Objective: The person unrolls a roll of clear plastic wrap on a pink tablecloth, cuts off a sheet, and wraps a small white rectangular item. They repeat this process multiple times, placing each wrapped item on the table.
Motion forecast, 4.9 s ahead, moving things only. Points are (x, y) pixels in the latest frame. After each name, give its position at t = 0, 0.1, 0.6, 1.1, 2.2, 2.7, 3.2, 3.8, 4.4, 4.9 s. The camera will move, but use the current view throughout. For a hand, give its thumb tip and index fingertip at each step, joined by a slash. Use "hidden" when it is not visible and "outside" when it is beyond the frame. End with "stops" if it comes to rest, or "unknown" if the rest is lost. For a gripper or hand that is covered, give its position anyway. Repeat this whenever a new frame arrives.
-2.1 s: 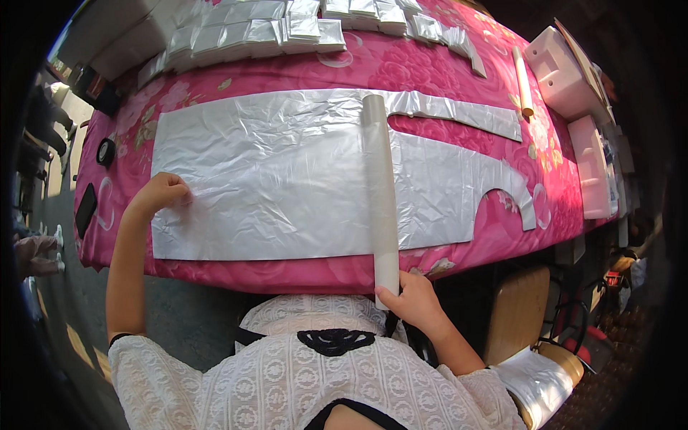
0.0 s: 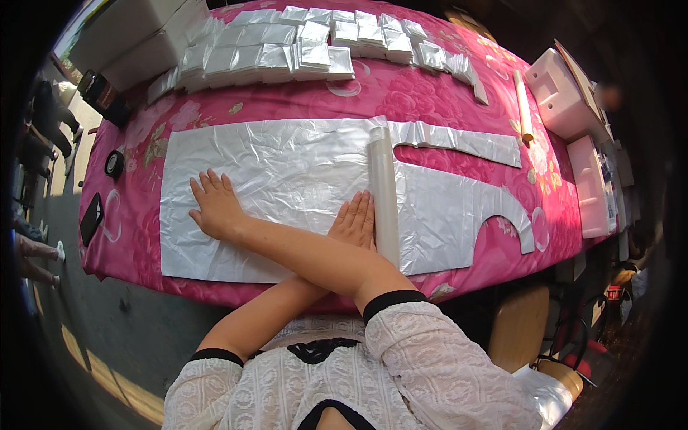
white plastic tube: (385, 215) (385, 215) (383, 224) (256, 228) (234, 203) (276, 217) (273, 268) (272, 279) (309, 242) (313, 237)
thin translucent white plastic apron: (279, 199) (277, 199) (272, 206) (231, 214) (216, 182) (276, 196) (281, 243) (312, 212) (317, 208) (313, 204)
left hand: (370, 236)/(370, 200) (369, 237)/(368, 201) (369, 237)/(366, 198) (159, 269)/(160, 238) (241, 304)/(251, 266) (261, 269)/(275, 261) (250, 326)/(277, 318) (236, 341)/(257, 332) (271, 252)/(277, 208) (320, 312)/(326, 264)
right hand: (194, 209)/(197, 181) (177, 246)/(174, 209) (391, 244)/(384, 207) (234, 302)/(210, 280) (196, 150)/(207, 143) (254, 190)/(270, 176) (326, 149)/(322, 150) (354, 139)/(359, 144) (337, 137)/(342, 141) (341, 121)/(352, 109)

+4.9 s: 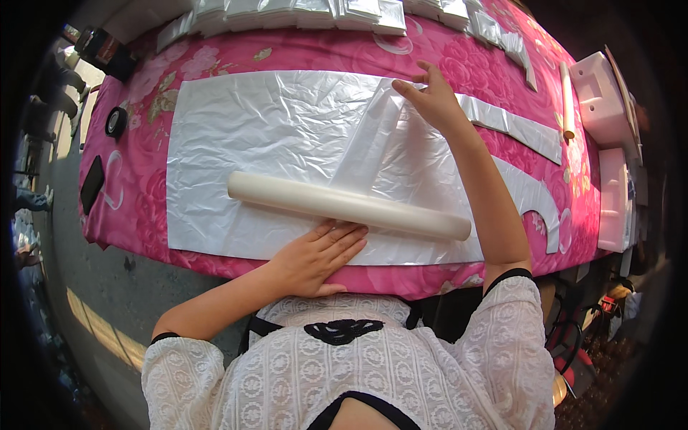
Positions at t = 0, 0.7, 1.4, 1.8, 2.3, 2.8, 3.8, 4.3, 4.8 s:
white plastic tube: (349, 207) (448, 150) (362, 103) stops
thin translucent white plastic apron: (356, 172) (351, 180) (353, 196) (355, 209) (355, 206) (357, 193) (356, 204) (353, 180) (363, 181)
left hand: (348, 291)/(361, 240) (342, 284)/(354, 232) (336, 288)/(359, 270) (329, 293)/(347, 283) (342, 252)/(351, 215) (359, 239)/(352, 188) (337, 243)/(356, 221) (338, 193)/(318, 155) (372, 208)/(365, 155)
right hand: (397, 82)/(408, 71) (453, 169)/(459, 140) (373, 107)/(362, 82) (375, 244)/(348, 228) (378, 234)/(365, 219) (371, 192)/(375, 203) (380, 226)/(359, 215) (369, 182)/(378, 197) (368, 180)/(380, 196)

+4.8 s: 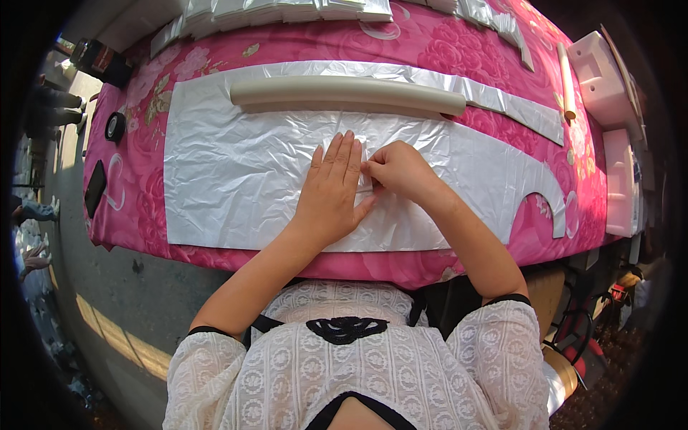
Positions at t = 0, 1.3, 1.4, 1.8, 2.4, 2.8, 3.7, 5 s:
white plastic tube: (349, 91) (349, 91) (349, 91) (349, 91) (349, 91) (373, 148) (453, 190) (446, 198)
thin translucent white plastic apron: (356, 167) (285, 268) (281, 275) (408, 17) stops
thin translucent white plastic apron: (306, 161) (306, 161) (306, 161) (306, 161) (306, 161) (306, 161) (395, 169) (385, 167)
left hand: (367, 195)/(356, 141) (278, 288)/(277, 286) (281, 285)/(280, 276) (292, 244)/(293, 218) (294, 233)/(298, 206) (372, 228)/(363, 164) (444, 240)/(456, 186) (256, 147)/(260, 126)
right hand: (363, 166)/(376, 183) (261, 285)/(249, 262) (288, 270)/(282, 258) (426, 19)/(418, 22) (417, 40)/(426, 32) (408, 226)/(413, 193) (544, 190)/(549, 192) (414, 285)/(424, 279)

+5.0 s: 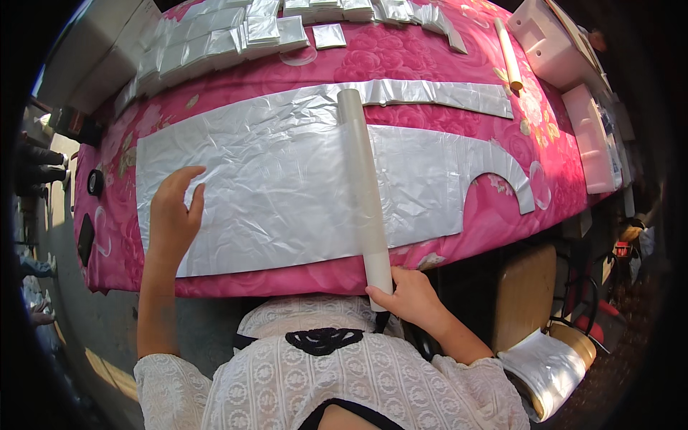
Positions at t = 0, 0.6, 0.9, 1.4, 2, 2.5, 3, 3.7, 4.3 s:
white plastic tube: (365, 199) (369, 187) (369, 187) (369, 187) (369, 187) (366, 192) (280, 226) (175, 234) (148, 216)
thin translucent white plastic apron: (328, 183) (323, 170) (324, 169) (329, 166) (287, 177) (265, 184) (269, 190) (184, 194) (172, 169)
left hand: (199, 188)/(199, 170) (348, 215)/(340, 172) (344, 217)/(337, 172) (347, 215)/(341, 171) (200, 204)/(199, 197) (167, 228)/(154, 217) (173, 234)/(156, 214) (195, 307)/(179, 290) (193, 306)/(213, 273)
right hand: (369, 289)/(383, 283) (357, 140)/(366, 167) (381, 82)/(362, 89) (546, 61)/(534, 43) (332, 148)/(342, 95) (424, 193)/(427, 148) (277, 353)/(235, 323) (147, 260)/(135, 241) (128, 190)/(141, 185)

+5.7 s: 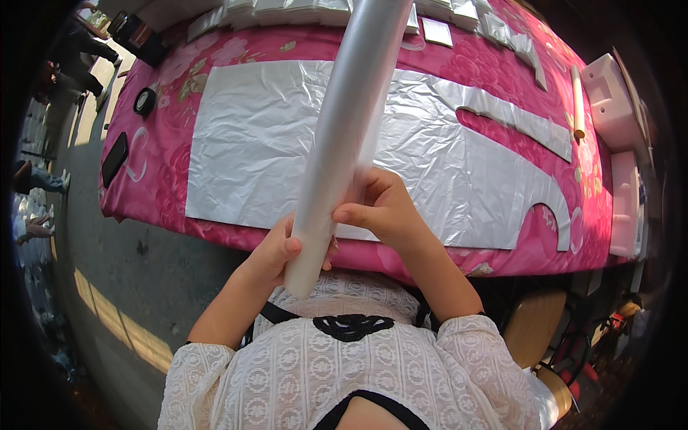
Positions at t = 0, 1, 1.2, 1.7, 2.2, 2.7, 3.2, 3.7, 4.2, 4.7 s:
white plastic tube: (344, 134) (314, 220) (312, 222) (311, 233) (345, 231) (374, 190) (383, 182) (398, 205) (376, 91) (377, 94)
thin translucent white plastic apron: (350, 107) (336, 190) (337, 190) (368, 171) (389, 165) (389, 152) (372, 156) (370, 166) (367, 176) (367, 185)
left hand: (294, 242)/(336, 216) (291, 283)/(289, 271) (287, 284)/(287, 271) (267, 286)/(277, 285) (270, 252)/(274, 223) (354, 276)/(369, 228) (371, 280)/(378, 232) (358, 269)/(375, 230) (354, 267)/(376, 245) (335, 270)/(352, 259)
right hand: (333, 217)/(329, 192) (395, 120)/(390, 123) (383, 124)/(380, 129) (427, 114)/(428, 121) (454, 103)/(455, 110) (422, 102)/(424, 108) (423, 196)/(410, 168) (439, 220)/(428, 191) (406, 99)/(392, 76) (390, 222)/(368, 201)

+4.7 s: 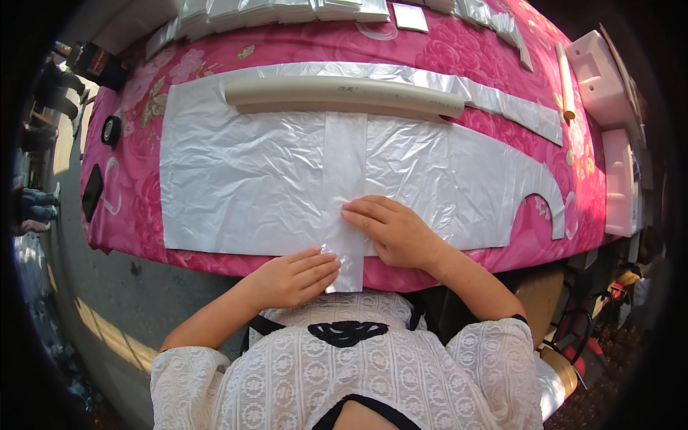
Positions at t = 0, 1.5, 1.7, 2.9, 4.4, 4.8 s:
thin translucent white plastic apron: (344, 196) (349, 181) (349, 181) (345, 192) (351, 184) hidden
left hand: (320, 287)/(336, 274) (352, 238)/(345, 184) (343, 225)/(345, 179) (332, 208)/(325, 178) (297, 267)/(305, 260) (279, 285)/(285, 284)
right hand: (373, 231)/(346, 213) (361, 191)/(367, 185) (364, 189)/(367, 155) (367, 200)/(367, 198) (311, 197)/(315, 151) (275, 288)/(265, 268)

